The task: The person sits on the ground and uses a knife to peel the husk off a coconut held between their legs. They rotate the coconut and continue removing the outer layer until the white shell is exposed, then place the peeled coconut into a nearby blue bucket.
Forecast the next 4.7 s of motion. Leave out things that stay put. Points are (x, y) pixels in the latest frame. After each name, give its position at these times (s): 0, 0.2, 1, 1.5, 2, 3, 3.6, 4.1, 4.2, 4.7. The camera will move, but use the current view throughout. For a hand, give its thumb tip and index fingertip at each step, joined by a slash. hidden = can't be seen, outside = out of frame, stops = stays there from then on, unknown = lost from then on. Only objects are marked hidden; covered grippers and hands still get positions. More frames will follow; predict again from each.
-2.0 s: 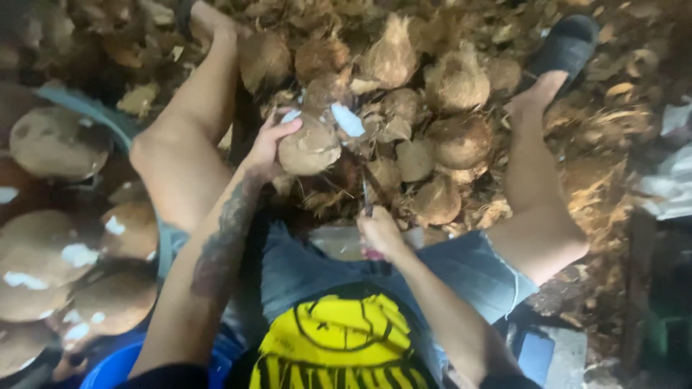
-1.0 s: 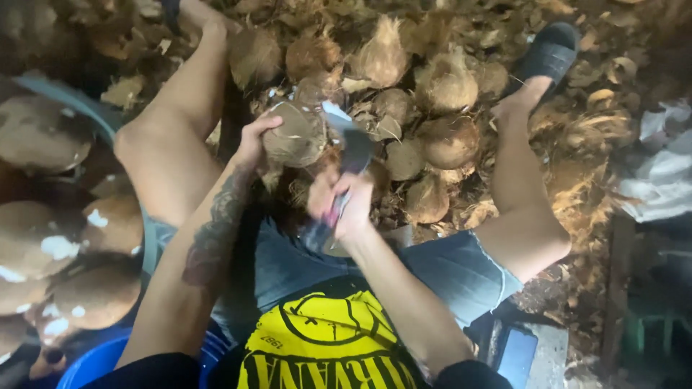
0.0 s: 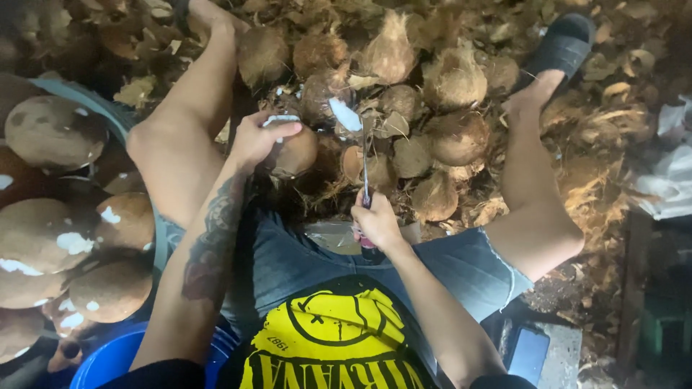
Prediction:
brown coconut: (290, 148) (299, 139) (304, 125) (309, 135) (310, 133) (308, 142) (302, 139) stops
curved machete knife: (365, 178) (358, 173) (368, 169) (357, 180) (429, 153) (377, 198) (381, 176) (357, 182) (362, 180) (344, 184)
left hand: (305, 131)/(288, 118) (299, 116)/(296, 115) (309, 121)/(286, 103) (317, 149)/(297, 107) (300, 136)/(302, 101) (296, 141)/(314, 110) (289, 130)/(298, 103) (288, 139)/(300, 103) (289, 138)/(298, 101) (295, 139)/(297, 98)
right hand: (355, 214)/(353, 216) (354, 218)/(352, 221) (356, 208)/(354, 207) (348, 212)/(348, 210) (381, 217)/(384, 222) (349, 265)/(355, 261) (360, 218)/(366, 209) (353, 220)/(351, 223) (354, 216)/(354, 217) (339, 219)/(341, 222)

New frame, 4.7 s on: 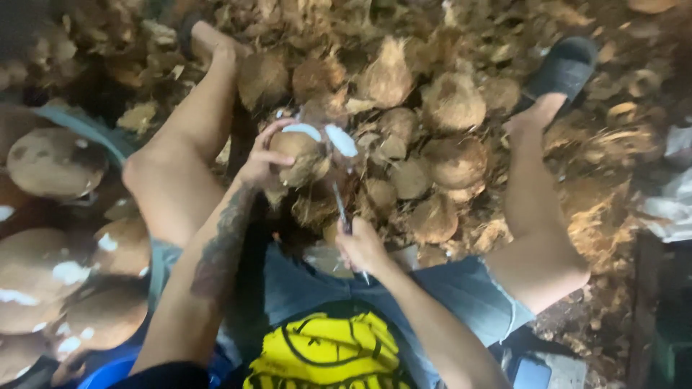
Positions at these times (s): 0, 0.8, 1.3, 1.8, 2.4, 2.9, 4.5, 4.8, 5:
curved machete knife: (341, 203) (345, 197) (365, 200) (370, 188) (339, 187) (346, 180) (349, 179) (344, 187) (344, 183)
left hand: (290, 160)/(294, 118) (287, 155)/(294, 116) (301, 152)/(300, 121) (297, 128)/(285, 124) (303, 133)/(293, 119) (303, 133)/(295, 119) (296, 127)/(297, 143) stops
right hand: (336, 239)/(337, 242) (353, 241)/(359, 243) (351, 234)/(353, 234) (354, 246)/(351, 247) (330, 227)/(332, 233) (339, 223)/(339, 231) (318, 227)/(322, 238) (346, 232)/(348, 232) (348, 233)/(348, 238)

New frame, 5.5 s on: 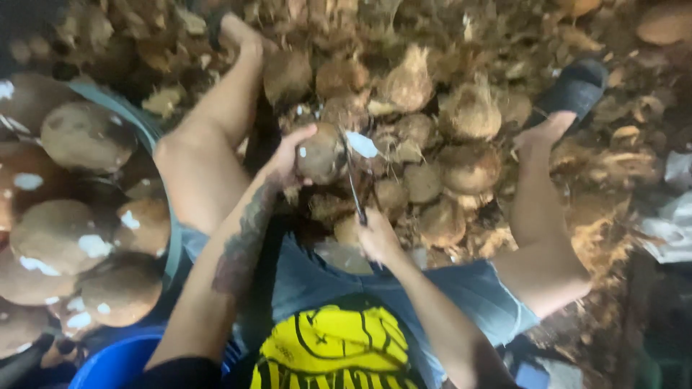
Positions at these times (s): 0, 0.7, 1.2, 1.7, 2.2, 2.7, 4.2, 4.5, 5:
curved machete knife: (355, 189) (420, 281) (383, 183) (357, 198) (424, 207) (350, 193) (354, 195) (364, 196) (441, 177)
left hand: (317, 124)/(321, 143) (321, 127)/(325, 145) (316, 165)/(316, 116) (307, 154)/(310, 118) (308, 138)/(312, 120) (311, 137)/(312, 118) (323, 125)/(320, 136) (328, 125)/(326, 138) (310, 117)/(304, 130)
right hand: (353, 231)/(354, 232) (364, 235)/(368, 229) (364, 230)/(367, 232) (368, 229)/(373, 230) (365, 277)/(371, 271) (337, 232)/(340, 230) (359, 235)/(362, 236) (353, 236)/(356, 232) (380, 229)/(389, 229)

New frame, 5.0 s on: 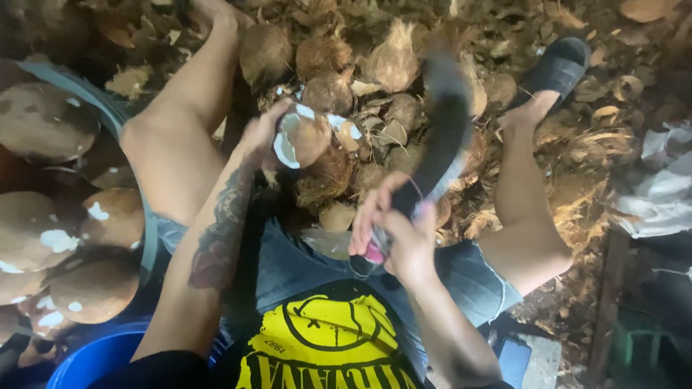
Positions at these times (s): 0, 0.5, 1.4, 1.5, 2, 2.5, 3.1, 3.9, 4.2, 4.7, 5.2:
brown coconut: (302, 137) (299, 146) (301, 143) (302, 155) (296, 154) (299, 154) (300, 149) (293, 145) (294, 146) (298, 151) (303, 159)
curved machete knife: (435, 162) (359, 217) (355, 190) (360, 198) (335, 194) (377, 263) (336, 184) (342, 201) (379, 199) (359, 210) (353, 219)
left hand: (297, 104)/(292, 118) (305, 122)/(306, 121) (305, 122)/(312, 121) (298, 129)/(316, 115) (308, 137)/(313, 126) (304, 138)/(314, 122) (313, 146)/(319, 118) (281, 114)/(308, 120) (281, 108)/(309, 119) (287, 121)/(307, 131) (303, 133)/(314, 135)
right hand: (374, 217)/(383, 218) (368, 254)/(363, 250) (351, 236)/(351, 239) (355, 236)/(355, 239) (358, 238)/(360, 228) (355, 246)/(354, 244) (347, 238)/(351, 232) (351, 227)/(351, 249) (358, 239)/(358, 240) (350, 249)/(352, 248) (349, 262)/(351, 244)

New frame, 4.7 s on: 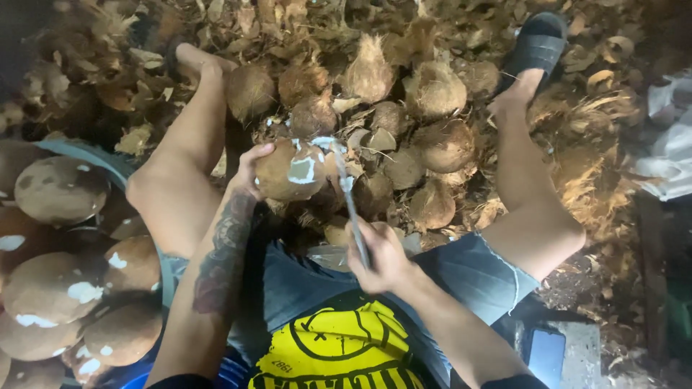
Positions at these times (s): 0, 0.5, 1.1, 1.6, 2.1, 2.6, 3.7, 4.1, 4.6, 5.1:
brown coconut: (290, 170) (297, 175) (286, 159) (286, 152) (283, 153) (273, 143) (284, 144) (301, 160) (294, 166) (263, 133)
curved machete knife: (353, 214) (348, 223) (364, 224) (372, 238) (360, 241) (396, 258) (333, 185) (355, 211) (331, 187) (383, 135)
left hand: (274, 143)/(296, 149) (291, 151)/(303, 152) (270, 149)/(296, 125) (266, 135)/(285, 130) (262, 144)/(289, 124) (246, 127)/(269, 114) (248, 126)/(285, 121) (277, 132)/(303, 127) (287, 164)/(309, 133) (274, 122)/(247, 102)
right hand: (351, 253)/(352, 251) (351, 266)/(350, 248) (346, 246)/(350, 242) (340, 240)/(342, 232) (344, 246)/(346, 236) (339, 246)/(335, 237) (343, 232)/(347, 219) (357, 272)/(355, 231) (347, 235)/(351, 215) (357, 163)/(382, 153)

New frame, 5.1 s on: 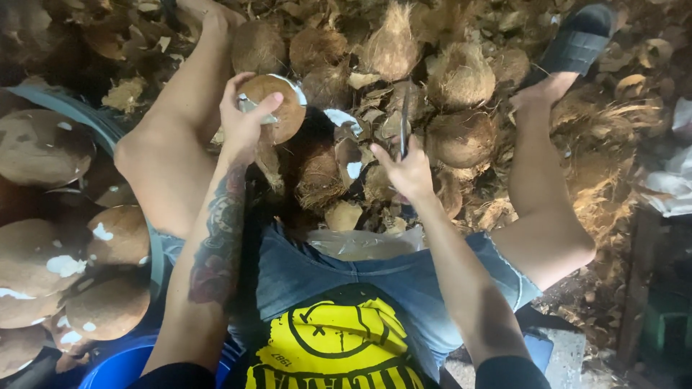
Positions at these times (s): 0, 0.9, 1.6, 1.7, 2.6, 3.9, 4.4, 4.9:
brown coconut: (271, 108) (280, 114) (281, 108) (281, 107) (268, 97) (265, 88) (265, 90) (295, 119)
curved machete knife: (405, 130) (386, 110) (358, 125) stops
white coconut flesh piece: (342, 120) (342, 120) (372, 120) (359, 155) (363, 125) (352, 90) hidden hidden
left hand: (285, 98)/(255, 70) (297, 107)/(269, 80) (297, 101)/(267, 76) (298, 99)/(268, 75) (282, 84)/(249, 67) (234, 66)/(250, 74) (253, 67)/(250, 80) (300, 94)/(276, 101)
right hand: (369, 151)/(395, 142) (371, 133)/(392, 121) (407, 108)/(406, 108) (386, 130)/(387, 125) (373, 112)/(370, 99) (370, 83)/(367, 75) (282, 94)/(279, 81) (314, 110)/(311, 105)

